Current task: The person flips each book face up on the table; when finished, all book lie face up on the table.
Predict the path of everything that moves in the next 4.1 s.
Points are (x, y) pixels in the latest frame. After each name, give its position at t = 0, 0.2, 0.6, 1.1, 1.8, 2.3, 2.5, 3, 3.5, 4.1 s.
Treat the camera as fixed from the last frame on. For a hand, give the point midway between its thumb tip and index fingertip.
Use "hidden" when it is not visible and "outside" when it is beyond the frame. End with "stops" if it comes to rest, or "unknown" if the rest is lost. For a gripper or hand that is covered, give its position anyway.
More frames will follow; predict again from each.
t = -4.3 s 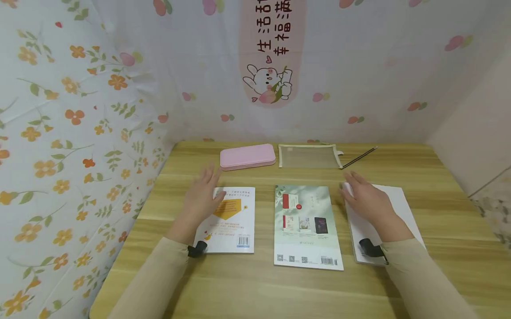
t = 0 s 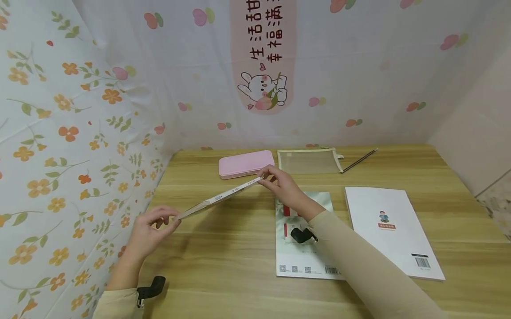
small book with orange bear cover: (220, 198) (220, 195) (219, 190) (224, 197) (228, 219) stops
left hand: (181, 220) (179, 216) (178, 212) (189, 217) (200, 240) (201, 226) (201, 215) (207, 206) (206, 210) (203, 220)
right hand: (261, 181) (261, 177) (262, 173) (262, 175) (255, 202) (257, 208) (258, 216) (260, 235) (261, 233) (264, 220)

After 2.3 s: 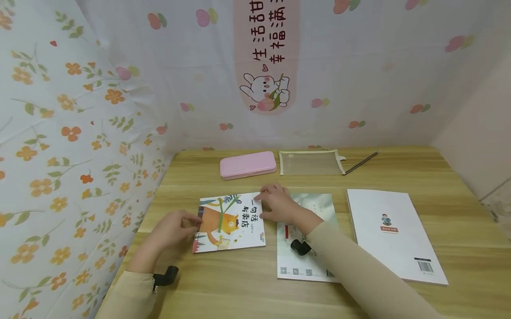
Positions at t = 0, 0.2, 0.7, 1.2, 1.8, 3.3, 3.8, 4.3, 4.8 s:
left hand: (202, 227) (203, 216) (208, 207) (207, 210) (204, 221) (203, 242) (219, 221) (239, 214) (261, 227)
right hand: (258, 209) (259, 217) (261, 237) (262, 234) (265, 221) (258, 199) (271, 208) (308, 207) (336, 198)

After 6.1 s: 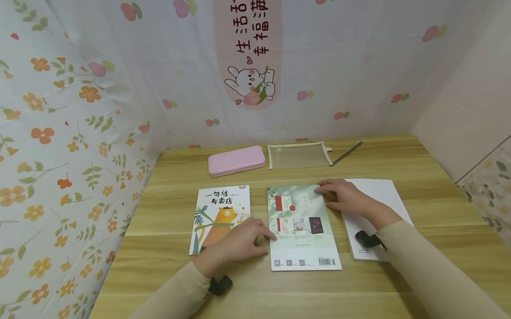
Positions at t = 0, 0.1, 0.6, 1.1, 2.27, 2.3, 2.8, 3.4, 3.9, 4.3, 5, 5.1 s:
white magazine with pale green back: (300, 225) (300, 225) (301, 227) (297, 221) (292, 185) (292, 185) (288, 187) (284, 205) (289, 218) stops
left hand: (274, 247) (274, 247) (277, 255) (274, 256) (258, 221) (258, 221) (259, 222) (271, 246) (291, 264) (259, 233) (254, 235) (257, 239)
right hand: (324, 199) (324, 199) (327, 198) (329, 193) (331, 158) (331, 158) (322, 158) (302, 169) (294, 178) (307, 191) (327, 206) (327, 204)

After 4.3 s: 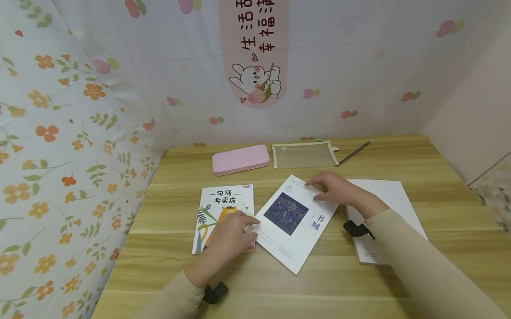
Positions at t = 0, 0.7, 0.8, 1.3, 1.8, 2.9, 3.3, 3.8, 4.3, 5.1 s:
left hand: (263, 234) (258, 236) (260, 239) (274, 253) (276, 258) (308, 240) (341, 240) (363, 249) (370, 251) (365, 255)
right hand: (312, 192) (333, 207) (333, 205) (330, 197) (325, 194) (395, 189) (404, 188) (405, 192) (404, 192) (411, 192)

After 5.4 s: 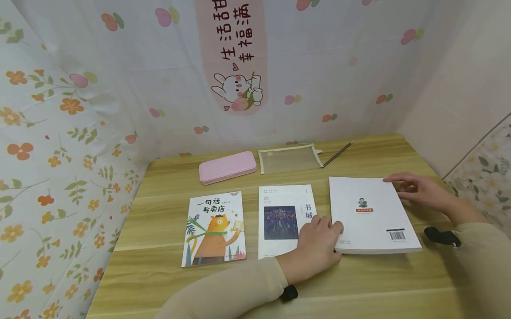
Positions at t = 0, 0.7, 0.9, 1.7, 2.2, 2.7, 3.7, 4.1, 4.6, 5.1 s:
thick book with floral cover and white back: (368, 214) (372, 200) (372, 197) (376, 190) (378, 188) (369, 191) (370, 217) stops
left hand: (343, 247) (342, 228) (341, 226) (347, 223) (355, 229) (358, 235) (365, 258) (345, 234) (328, 211) (328, 212)
right hand: (395, 189) (404, 176) (404, 173) (406, 164) (401, 159) (391, 155) (373, 180) (373, 187) (389, 201) (407, 214)

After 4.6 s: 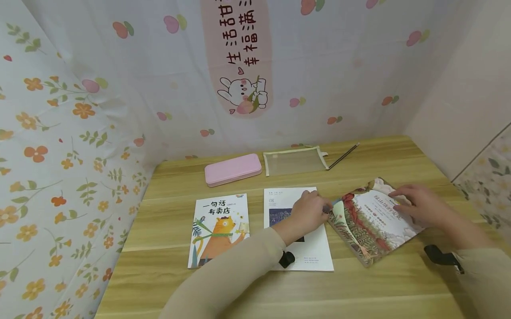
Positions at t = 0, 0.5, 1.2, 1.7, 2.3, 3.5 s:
left hand: (333, 213) (333, 214) (335, 213) (338, 224) (348, 239) (362, 254)
right hand: (395, 203) (414, 216) (417, 220) (418, 212) (412, 198) (394, 187)

